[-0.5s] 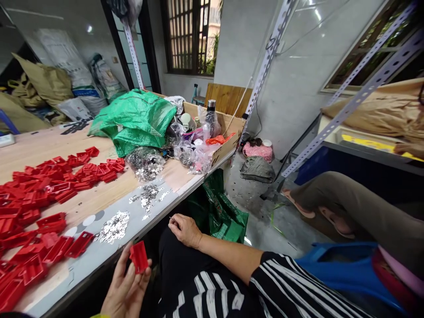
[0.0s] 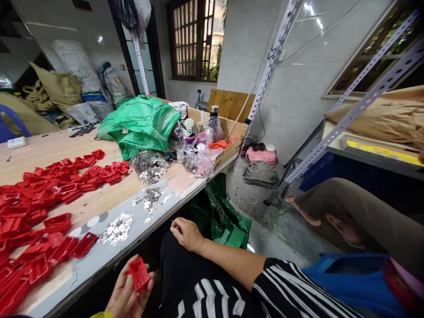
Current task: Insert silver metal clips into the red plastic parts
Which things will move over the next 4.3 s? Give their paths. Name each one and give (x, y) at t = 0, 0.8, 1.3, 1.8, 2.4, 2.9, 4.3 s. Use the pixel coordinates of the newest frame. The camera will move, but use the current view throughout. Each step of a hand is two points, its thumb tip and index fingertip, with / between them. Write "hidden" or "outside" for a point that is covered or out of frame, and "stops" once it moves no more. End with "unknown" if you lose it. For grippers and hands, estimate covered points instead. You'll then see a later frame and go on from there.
red plastic housing: (139, 274) (126, 292) (117, 295) (107, 287) (111, 289) (117, 293) (97, 288)
small yellow-handled screwdriver: hidden hidden (150, 211) (144, 212) (111, 269) (118, 275) (122, 257)
left hand: (136, 273)/(133, 256) (117, 289)/(127, 270) (102, 292)/(119, 273) (91, 289)/(108, 267) (98, 285)/(115, 275) (104, 288)/(116, 272) (105, 286)/(99, 273)
right hand: (172, 229)/(172, 230) (166, 219)/(164, 222) (152, 210)/(149, 211) (141, 216)/(141, 215) (112, 268)/(112, 277) (118, 274)/(116, 285) (109, 266)/(122, 260)

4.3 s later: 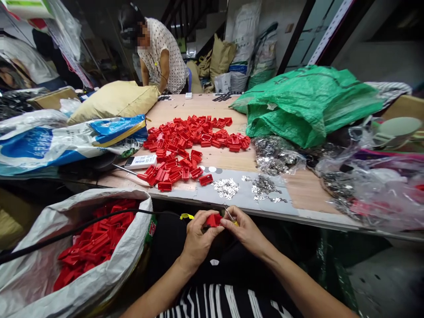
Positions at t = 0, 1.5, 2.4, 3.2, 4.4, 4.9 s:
red plastic housing: (213, 221) (211, 210) (224, 224) (224, 214) (220, 214) (240, 224)
small yellow-handled screwdriver: (232, 218) (250, 193) (242, 211) (246, 208) hidden hidden
left hand: (221, 227)/(219, 214) (214, 213)/(209, 200) (228, 227)/(231, 213) (228, 219)/(223, 202) (220, 212)/(215, 199) unknown
right hand: (224, 215)/(228, 218) (238, 195)/(239, 197) (228, 213)/(235, 220) (237, 213)/(242, 218) (226, 228)/(224, 223) (253, 252)/(242, 231)

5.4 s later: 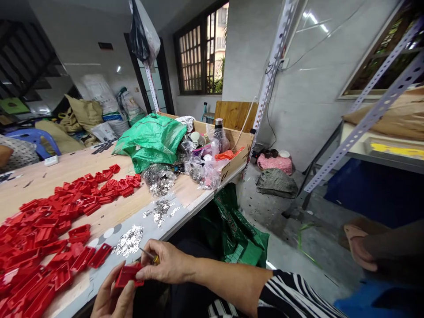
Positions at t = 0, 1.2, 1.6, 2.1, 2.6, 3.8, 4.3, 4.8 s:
red plastic housing: (130, 276) (96, 280) (89, 284) (96, 277) (99, 275) (99, 277) (101, 272) (86, 294)
small yellow-handled screwdriver: (150, 255) hidden (166, 252) (125, 259) (115, 266) (114, 271) (111, 273) (107, 275)
left hand: (131, 277)/(120, 262) (110, 274)/(91, 269) (98, 279)/(85, 275) (107, 275)/(99, 262) (109, 275)/(104, 260) (107, 278)/(105, 262) (110, 274)/(105, 258) (75, 291)/(82, 291)
right hand: (131, 287)/(144, 263) (228, 217)/(228, 221) (170, 252)/(166, 251) (127, 259)/(119, 264) (121, 261)/(113, 268) (116, 266)/(116, 271) (118, 263)/(116, 269) (109, 273)/(102, 271)

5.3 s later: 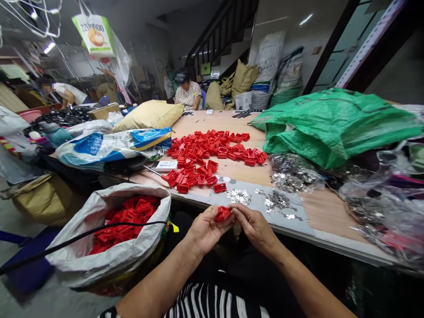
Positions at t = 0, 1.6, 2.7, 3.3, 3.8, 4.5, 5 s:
red plastic housing: (220, 187) (220, 187) (221, 188) (217, 196) (221, 203) (227, 209) (227, 214)
small yellow-handled screwdriver: hidden (167, 201) hidden (261, 187) (263, 191) (249, 209) hidden
silver metal clip: hidden hidden hidden hidden (252, 194) (238, 209) (234, 211)
right hand: (233, 210)/(224, 210) (160, 209)/(158, 191) (261, 191)/(259, 191) (260, 187)/(259, 188) (253, 191)/(255, 194) (240, 210)/(239, 212) (238, 213)/(233, 217)

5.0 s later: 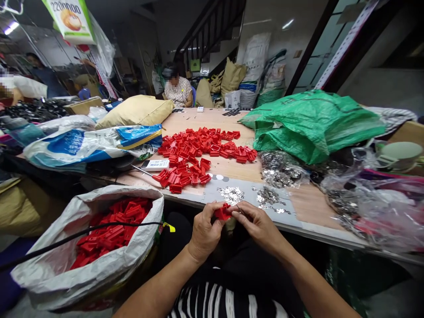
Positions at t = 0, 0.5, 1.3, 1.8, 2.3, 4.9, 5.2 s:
red plastic housing: (223, 213) (226, 218) (224, 229) (218, 226) (208, 216) (213, 206) (212, 206)
left hand: (226, 217)/(226, 204) (226, 222)/(231, 211) (231, 239)/(230, 226) (221, 234)/(217, 222) (212, 221)/(207, 207) (216, 203)/(212, 192) (215, 204)/(211, 192)
right hand: (234, 211)/(229, 215) (232, 214)/(237, 215) (231, 230)/(228, 226) (226, 230)/(225, 226) (226, 191)/(224, 192) unknown

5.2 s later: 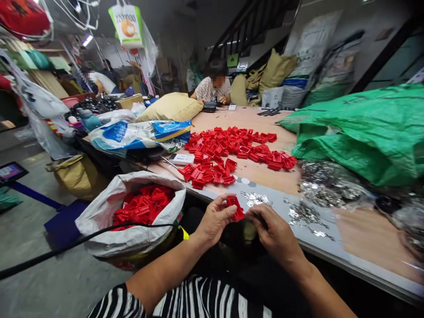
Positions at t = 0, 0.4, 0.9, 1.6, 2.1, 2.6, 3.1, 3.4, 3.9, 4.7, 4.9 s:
red plastic housing: (235, 208) (237, 209) (239, 211) (236, 203) (237, 204) (238, 204) (231, 204) (230, 207) (226, 210) (163, 191) hidden
left hand: (238, 206)/(235, 194) (240, 208)/(238, 195) (242, 214)/(240, 197) (242, 211)/(243, 199) (243, 211)/(247, 198) (243, 211)/(247, 200) (241, 210)/(237, 199) (228, 197)/(230, 200) (221, 201)/(229, 204) (176, 186)/(171, 184) (181, 191)/(175, 180)
right hand: (250, 213)/(248, 215) (249, 216)/(245, 219) (248, 219)/(249, 216) (250, 213)/(244, 211) (251, 213)/(244, 211) (250, 213)/(244, 213) (250, 211)/(244, 208) (242, 215)/(235, 201) (237, 216)/(228, 205) (227, 200)/(222, 194) (227, 194)/(223, 191)

